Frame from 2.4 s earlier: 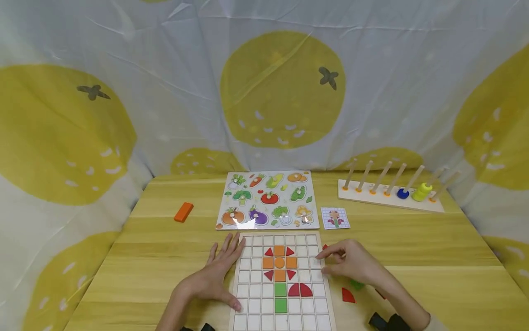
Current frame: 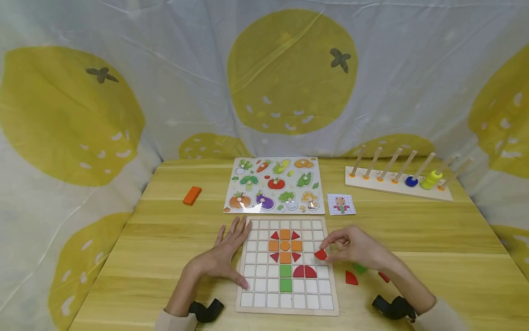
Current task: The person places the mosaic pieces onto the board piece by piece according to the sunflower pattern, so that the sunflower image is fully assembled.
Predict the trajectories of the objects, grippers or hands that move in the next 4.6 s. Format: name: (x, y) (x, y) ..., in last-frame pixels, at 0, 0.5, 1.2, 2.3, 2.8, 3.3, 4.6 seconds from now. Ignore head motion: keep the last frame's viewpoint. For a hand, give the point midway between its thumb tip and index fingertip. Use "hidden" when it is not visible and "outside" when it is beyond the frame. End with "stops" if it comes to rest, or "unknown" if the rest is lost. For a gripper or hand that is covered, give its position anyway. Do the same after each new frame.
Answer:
red quarter-circle mosaic piece: (321, 255) (300, 283) stops
right hand: (319, 256) (296, 286) (297, 288) (293, 285) (291, 283) (291, 283) (348, 263)

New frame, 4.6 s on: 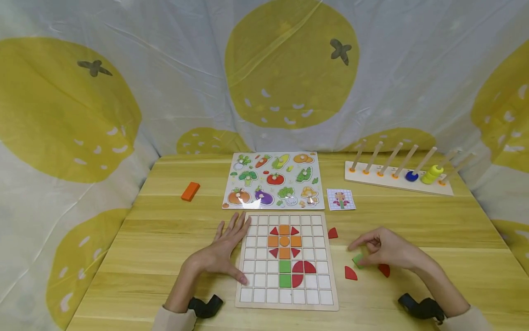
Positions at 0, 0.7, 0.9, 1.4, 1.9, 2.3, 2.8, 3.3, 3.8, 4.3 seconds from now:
green square mosaic piece: (360, 260) (354, 250) (340, 250) (293, 286) (290, 295) (288, 295) stops
right hand: (347, 259) (350, 254) (336, 256) (289, 290) (287, 301) (280, 301) (275, 301) (277, 302) (303, 266) (331, 238)

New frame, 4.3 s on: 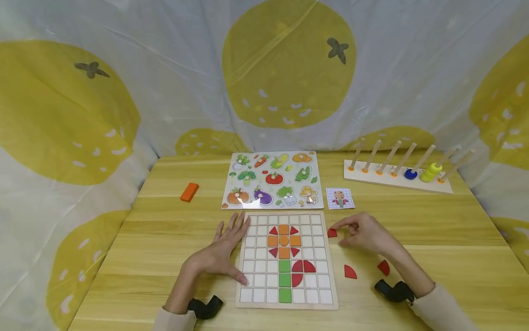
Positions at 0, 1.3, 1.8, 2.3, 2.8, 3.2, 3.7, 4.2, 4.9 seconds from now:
red quarter-circle mosaic piece: (332, 233) (342, 233) (336, 231) (284, 261) (272, 264) stops
right hand: (331, 237) (335, 235) (328, 235) (275, 264) (266, 269) stops

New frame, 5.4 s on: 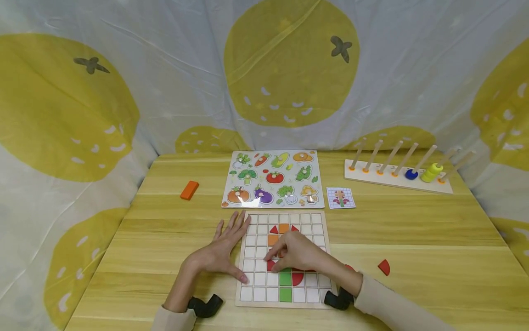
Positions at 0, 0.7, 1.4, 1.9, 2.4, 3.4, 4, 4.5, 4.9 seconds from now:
red quarter-circle mosaic piece: (349, 268) (349, 268) (346, 252) (342, 248) (341, 246) (263, 262) (260, 265) stops
right hand: (263, 268) (328, 251) (340, 255) (335, 252) (337, 249) (258, 266) stops

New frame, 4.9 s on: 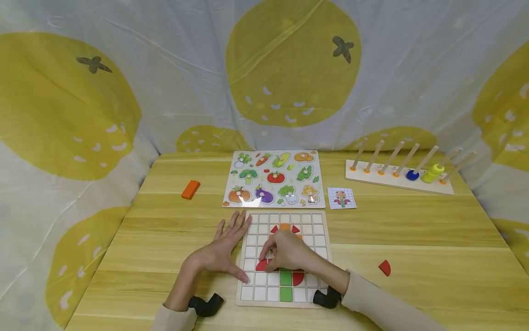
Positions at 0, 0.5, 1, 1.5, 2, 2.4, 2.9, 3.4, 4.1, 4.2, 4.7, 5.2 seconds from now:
red quarter-circle mosaic piece: (385, 268) (385, 268) (385, 268) (385, 266) (368, 250) (364, 250) (361, 247) (357, 242) (350, 246) (350, 246) (352, 244) (347, 246)
right hand: (256, 268) (291, 246) (357, 248) (378, 268) (362, 255) (357, 254) (353, 250) (350, 241) (344, 249) (341, 251) (347, 246) (341, 250)

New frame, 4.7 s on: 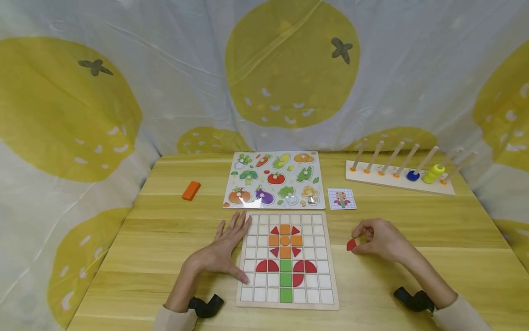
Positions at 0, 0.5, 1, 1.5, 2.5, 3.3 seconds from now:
red quarter-circle mosaic piece: (351, 245) (347, 247) (342, 247) (297, 263) (273, 279) hidden
right hand: (347, 246) (341, 251) (340, 252) (296, 266) (271, 283) unknown

